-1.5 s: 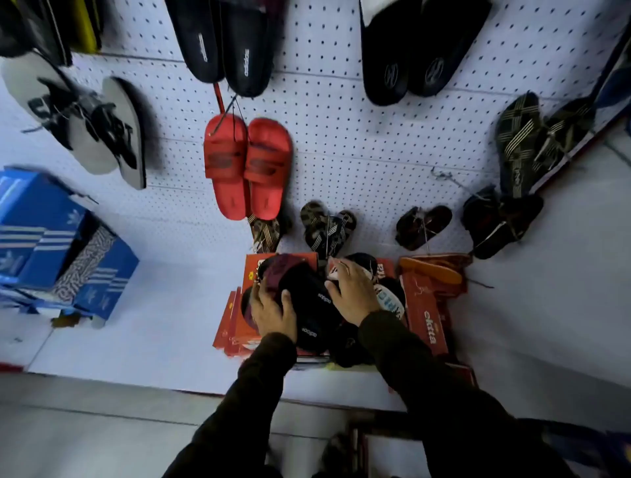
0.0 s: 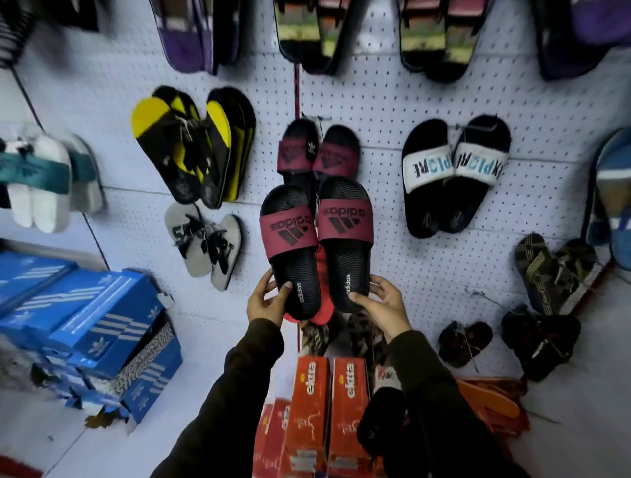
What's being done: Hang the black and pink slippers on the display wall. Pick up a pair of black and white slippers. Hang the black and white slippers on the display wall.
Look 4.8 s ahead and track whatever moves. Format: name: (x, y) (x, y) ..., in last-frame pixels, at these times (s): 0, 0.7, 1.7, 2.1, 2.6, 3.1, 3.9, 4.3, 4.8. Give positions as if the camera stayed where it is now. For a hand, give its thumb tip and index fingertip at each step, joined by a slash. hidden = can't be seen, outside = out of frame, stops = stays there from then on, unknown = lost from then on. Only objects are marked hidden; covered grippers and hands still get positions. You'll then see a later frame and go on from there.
black and pink Adidas slippers pair: (317, 246) (305, 160) (318, 196) stops
black and white Explore slippers pair: hidden hidden (405, 402) (407, 416) (414, 417) (445, 321) (489, 161) (468, 192) (468, 181)
left hand: (288, 284)/(275, 271) (271, 190)/(257, 179) (331, 360)/(328, 352) (377, 418)/(365, 408) (384, 436)/(373, 437) (410, 358)/(400, 352) (435, 205)/(424, 203) (429, 231)/(421, 229) (463, 196)/(455, 165)
right hand: (350, 297)/(359, 279) (336, 213)/(348, 202) (395, 377)/(403, 366) (412, 459)/(429, 453) (434, 466)/(435, 456) (466, 379)/(471, 362) (516, 221)/(527, 204) (488, 243)/(499, 229) (482, 198)/(499, 167)

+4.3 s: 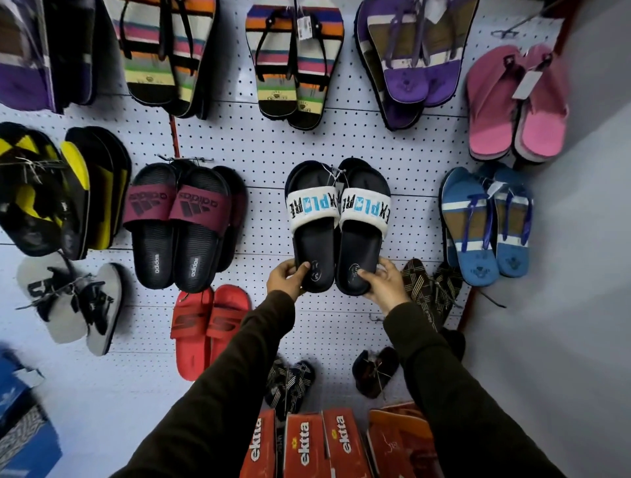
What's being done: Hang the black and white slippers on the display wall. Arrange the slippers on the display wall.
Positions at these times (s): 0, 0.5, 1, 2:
black and white Explore slippers pair: (338, 227) (334, 217) (326, 213) (308, 213)
left hand: (307, 266)/(303, 265) (330, 231)/(321, 202) (299, 231)/(295, 203) (172, 235)/(168, 208)
right hand: (360, 273)/(372, 259) (349, 232)/(360, 203) (331, 232)/(343, 209) (199, 242)/(191, 208)

